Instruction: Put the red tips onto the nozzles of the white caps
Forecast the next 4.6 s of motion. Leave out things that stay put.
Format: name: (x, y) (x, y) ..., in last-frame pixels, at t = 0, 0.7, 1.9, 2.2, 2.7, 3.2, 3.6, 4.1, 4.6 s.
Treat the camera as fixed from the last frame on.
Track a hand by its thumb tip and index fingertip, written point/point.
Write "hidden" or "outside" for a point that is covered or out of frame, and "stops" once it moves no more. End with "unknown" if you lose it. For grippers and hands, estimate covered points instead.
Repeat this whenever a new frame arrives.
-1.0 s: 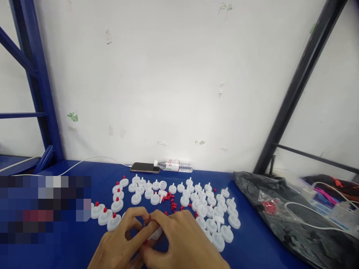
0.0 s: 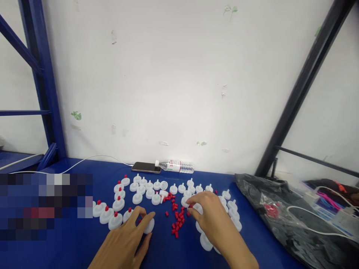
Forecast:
white nozzle cap: (148, 225) (145, 226) (141, 220) stops
left hand: (142, 228)/(155, 216) (143, 230)/(156, 220) (152, 229)/(158, 214) stops
right hand: (193, 206)/(186, 202) (199, 214)/(183, 198) (176, 221)/(160, 218) (181, 232)/(174, 232) (180, 239)/(175, 237) (180, 234)/(174, 237) (181, 236)/(175, 238) (179, 225)/(171, 228) (170, 215)/(165, 218)

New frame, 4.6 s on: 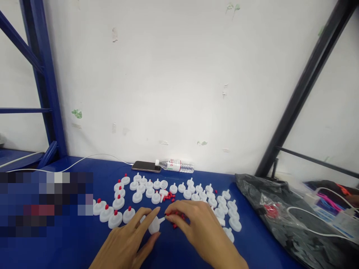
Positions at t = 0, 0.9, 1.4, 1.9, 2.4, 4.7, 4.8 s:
white nozzle cap: (155, 225) (159, 232) (158, 231) (157, 229) (153, 221) (155, 244) (151, 238)
small red tip: (167, 217) hidden hidden (164, 217) (165, 218) (157, 236) (152, 230)
left hand: (151, 229)/(160, 211) (157, 235)/(164, 223) (157, 235)/(166, 223) (159, 238)/(162, 219) (153, 233)/(154, 206) unknown
right hand: (170, 214)/(165, 217) (175, 211)/(166, 211) (168, 219)/(163, 222) (166, 220)/(161, 222) (164, 221)/(161, 223) (163, 245)/(160, 242) (164, 242)/(160, 238)

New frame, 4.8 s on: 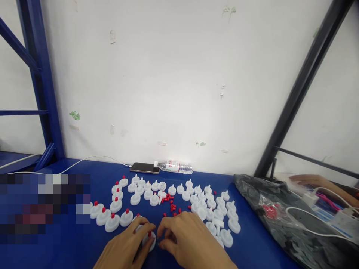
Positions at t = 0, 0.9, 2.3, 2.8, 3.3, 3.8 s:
white nozzle cap: (149, 241) hidden (119, 220) stops
white nozzle cap: hidden hidden (146, 229) (143, 239) (145, 244) (149, 251)
small red tip: (150, 234) hidden (120, 213) stops
white cap with red tip: (112, 223) (92, 232) stops
white cap with red tip: (103, 217) (76, 226) hidden hidden hidden hidden
left hand: (146, 233)/(156, 227) (134, 226)/(148, 200) (134, 234)/(156, 219) (137, 240)/(147, 235) (138, 247)/(147, 240) (157, 268)/(152, 254)
right hand: (162, 245)/(158, 242) (168, 230)/(163, 215) (170, 238)/(159, 241) (164, 229)/(151, 231) (158, 237)/(149, 237) (150, 256)/(149, 250)

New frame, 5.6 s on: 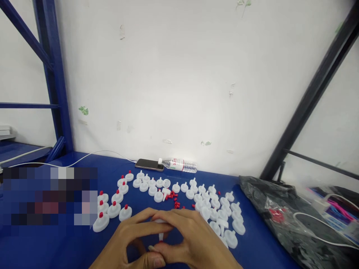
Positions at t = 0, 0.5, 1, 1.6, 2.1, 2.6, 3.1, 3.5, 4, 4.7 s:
white nozzle cap: (160, 226) (161, 226) (166, 225) (159, 234) (144, 221) (142, 220) stops
white nozzle cap: hidden hidden hidden hidden hidden (204, 223) (162, 238) (161, 235) (161, 238) (160, 233)
small red tip: (161, 241) (161, 240) (160, 233) (158, 226) (149, 219) (141, 213) stops
small red tip: hidden hidden hidden hidden hidden hidden hidden hidden (181, 217) (168, 221)
right hand: (152, 254)/(148, 225) (152, 254)/(150, 220) (153, 239)/(154, 229) (169, 213)/(168, 219) (194, 208)/(186, 203) (206, 216)/(200, 219) (163, 242)/(162, 240) (197, 225)/(189, 220) (192, 218)/(180, 218) (168, 228)/(165, 225)

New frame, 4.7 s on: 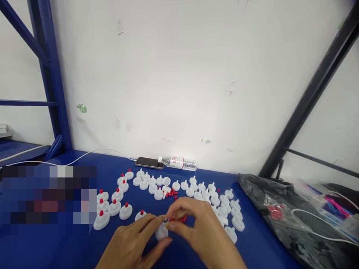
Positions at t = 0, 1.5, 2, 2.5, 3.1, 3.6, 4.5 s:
white nozzle cap: (162, 232) (161, 224) (160, 225) (161, 224) (159, 236) (138, 213) hidden
small red tip: (169, 220) hidden hidden hidden (160, 230) hidden hidden
left hand: (164, 237)/(167, 218) (165, 229)/(176, 214) (163, 231)/(175, 217) (163, 219)/(169, 207) (160, 237)/(165, 230) (130, 214)/(143, 207) (157, 247)/(171, 226)
right hand: (170, 226)/(167, 223) (159, 245)/(148, 235) (160, 246)/(145, 234) (161, 238)/(150, 231) (163, 222)/(159, 218) (216, 224)/(209, 217) (197, 231)/(190, 233)

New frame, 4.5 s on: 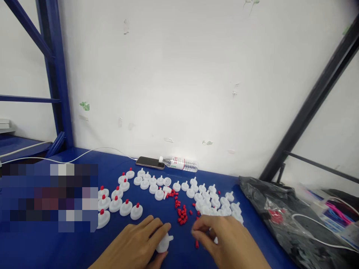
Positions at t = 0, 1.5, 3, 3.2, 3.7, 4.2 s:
white nozzle cap: (163, 243) (163, 238) (157, 236) (157, 237) (159, 228) (155, 232)
small red tip: (197, 244) (169, 227) hidden hidden hidden hidden
left hand: (157, 246)/(172, 226) (160, 246)/(171, 232) (166, 223)/(175, 221) (162, 225)/(175, 221) (167, 229)/(176, 225) (166, 239)/(172, 230)
right hand: (198, 232)/(190, 234) (172, 231)/(165, 231) (158, 232)/(152, 236) (157, 230)/(150, 233) (157, 238)/(153, 234) (158, 243)/(150, 240)

